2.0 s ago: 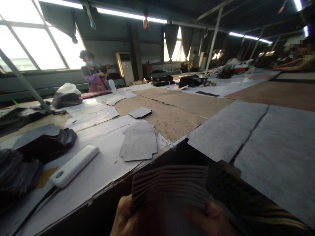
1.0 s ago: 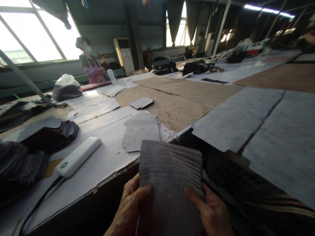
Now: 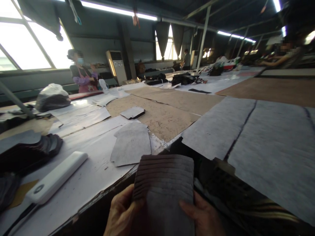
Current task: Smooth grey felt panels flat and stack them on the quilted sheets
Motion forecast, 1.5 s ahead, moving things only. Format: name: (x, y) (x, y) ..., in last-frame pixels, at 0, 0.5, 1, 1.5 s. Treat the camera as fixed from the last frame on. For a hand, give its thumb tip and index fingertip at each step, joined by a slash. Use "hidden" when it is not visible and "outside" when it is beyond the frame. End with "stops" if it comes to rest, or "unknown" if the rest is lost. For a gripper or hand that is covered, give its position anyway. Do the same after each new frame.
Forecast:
stack of grey felt panels: (163, 200) (165, 209) (161, 200) (165, 201)
left hand: (149, 195)/(149, 183) (145, 196)/(146, 190) (144, 193)/(147, 185) (148, 196)/(149, 192)
right hand: (183, 196)/(177, 183) (180, 192)/(174, 183) (181, 189)/(173, 182) (180, 193)/(175, 185)

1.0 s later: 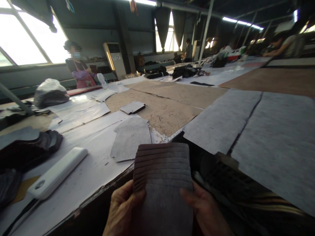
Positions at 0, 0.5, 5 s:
left hand: (146, 189)/(148, 180) (149, 191)/(151, 187) unknown

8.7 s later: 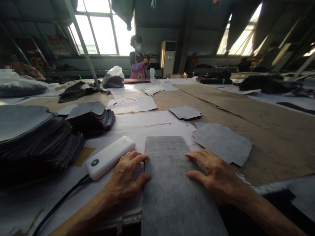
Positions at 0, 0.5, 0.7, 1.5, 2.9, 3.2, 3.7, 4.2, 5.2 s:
stack of grey felt panels: (173, 187) (173, 187) (175, 187) (174, 184) (171, 182) (173, 185) (174, 185) (174, 181) (172, 180)
left hand: (147, 172)/(150, 159) (145, 171)/(146, 163) (149, 168)/(144, 169) (147, 165)/(143, 170) (148, 164)/(152, 157) (147, 164)/(148, 160) (147, 163)/(146, 162) (147, 162)/(144, 168) (142, 156)/(144, 154)
right hand: (192, 169)/(186, 156) (192, 166)/(202, 171) (195, 163)/(203, 172) (195, 165)/(199, 173) (187, 163)/(183, 152) (187, 163)/(189, 162) (188, 162)/(197, 168) (189, 160)/(202, 168) (195, 152)/(196, 142)

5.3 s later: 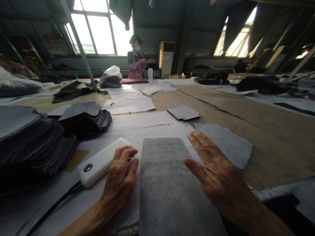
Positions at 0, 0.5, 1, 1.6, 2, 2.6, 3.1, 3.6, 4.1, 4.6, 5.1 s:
left hand: (136, 157)/(139, 153) (148, 166)/(148, 148) (160, 180)/(154, 155) (138, 155)/(139, 146) (119, 150)/(133, 146) (125, 156)/(132, 148) (162, 188)/(158, 160) (154, 174)/(153, 156) (154, 175)/(153, 157) (155, 176)/(154, 157) (147, 162)/(149, 151)
right hand: (186, 163)/(188, 140) (170, 186)/(172, 159) (175, 173)/(177, 150) (202, 145)/(195, 139) (207, 171)/(198, 157) (191, 176)/(193, 158) (174, 182)/(173, 161) (187, 165)/(189, 161) (189, 167)/(192, 172) (190, 167)/(199, 175) (186, 164)/(181, 148)

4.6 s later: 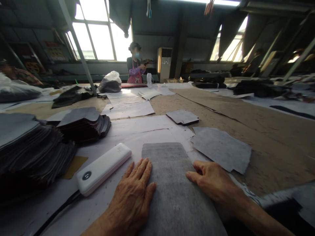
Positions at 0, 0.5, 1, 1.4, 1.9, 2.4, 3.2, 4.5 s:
left hand: (154, 182)/(153, 163) (147, 168)/(148, 156) (148, 165)/(149, 144) (149, 166)/(147, 163) (144, 163)/(142, 172) (142, 165)/(141, 172) (149, 162)/(150, 151) (144, 161)/(144, 170)
right hand: (190, 172)/(199, 180) (186, 169)/(180, 153) (185, 170)/(185, 160) (185, 168)/(194, 169) (189, 165)/(199, 173) (189, 167)/(197, 174) (184, 161)/(181, 152) (188, 164)/(196, 170)

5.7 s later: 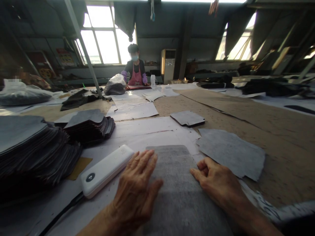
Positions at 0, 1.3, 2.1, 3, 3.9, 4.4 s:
stack of grey felt panels: (176, 193) (178, 194) (183, 211) (182, 199) (179, 196) (178, 194)
left hand: (158, 181)/(159, 157) (177, 210)/(168, 167) (168, 193)/(159, 159) (157, 174)/(144, 147) (149, 179)/(144, 194) (149, 179)/(143, 193)
right hand: (194, 169)/(198, 172) (182, 158)/(188, 160) (196, 186)/(197, 188) (197, 186)/(194, 180) (199, 179)/(215, 197) (197, 179)/(210, 195)

